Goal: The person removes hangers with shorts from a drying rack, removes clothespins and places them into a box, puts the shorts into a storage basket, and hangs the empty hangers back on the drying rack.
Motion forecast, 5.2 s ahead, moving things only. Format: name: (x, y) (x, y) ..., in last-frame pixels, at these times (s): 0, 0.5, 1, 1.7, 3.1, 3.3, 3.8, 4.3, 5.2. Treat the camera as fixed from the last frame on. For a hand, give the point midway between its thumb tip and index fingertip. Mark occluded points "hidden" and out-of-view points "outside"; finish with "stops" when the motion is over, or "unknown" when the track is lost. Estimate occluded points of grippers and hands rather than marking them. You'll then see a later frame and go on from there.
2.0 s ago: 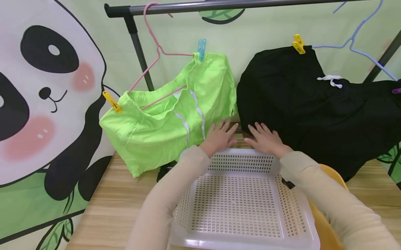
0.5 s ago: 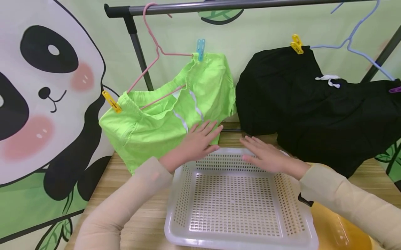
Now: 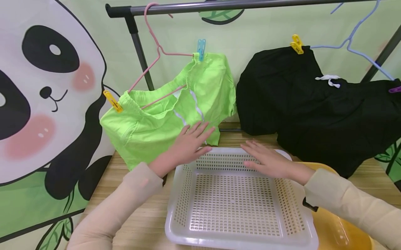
left hand: (210, 136) (201, 130) (187, 124) (168, 116) (132, 112) (127, 112) (117, 116) (115, 111) (110, 109)

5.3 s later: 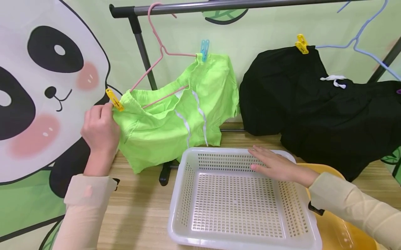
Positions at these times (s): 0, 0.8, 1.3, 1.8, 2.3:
neon green shorts: (179, 119) (179, 118) (176, 111) (174, 115) hidden
pink hanger: (163, 66) (165, 66) (158, 56) (154, 59) hidden
blue clothespin: (204, 50) (207, 50) (204, 38) (208, 44) hidden
yellow clothespin: (115, 99) (115, 97) (108, 92) (98, 93) hidden
left hand: (113, 108) (116, 105) (109, 100) (98, 101) unknown

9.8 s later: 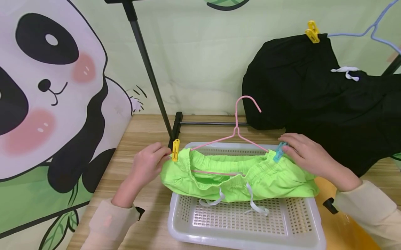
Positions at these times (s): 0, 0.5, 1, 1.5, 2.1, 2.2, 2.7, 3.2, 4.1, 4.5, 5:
blue clothespin: (280, 152) (280, 152) (281, 150) (285, 150) (291, 149) (291, 150) (305, 151) (309, 150) (321, 156) (326, 163) (327, 173)
right hand: (272, 143) (273, 144) (277, 145) (283, 144) (289, 144) (289, 144) (303, 145) (306, 144) (312, 145) (313, 149) (313, 158)

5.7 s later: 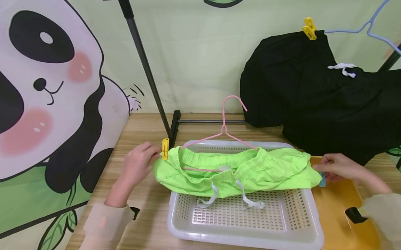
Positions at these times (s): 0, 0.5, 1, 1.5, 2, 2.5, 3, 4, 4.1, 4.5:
blue clothespin: (322, 180) (319, 185) (317, 188) stops
right hand: (307, 164) (305, 171) (303, 174) (303, 176) (305, 178) (306, 178) (305, 173) (306, 157) (306, 155) (299, 150)

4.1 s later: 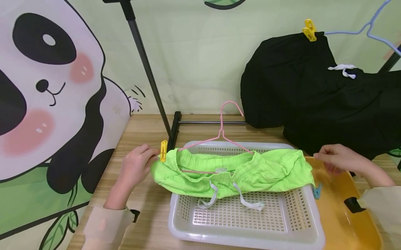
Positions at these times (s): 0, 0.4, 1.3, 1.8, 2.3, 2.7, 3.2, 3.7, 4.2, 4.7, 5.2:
right hand: (306, 156) (300, 152) (281, 152) (270, 154) (260, 155) (255, 155) (248, 157) (240, 158) (231, 155) (222, 149) (212, 142)

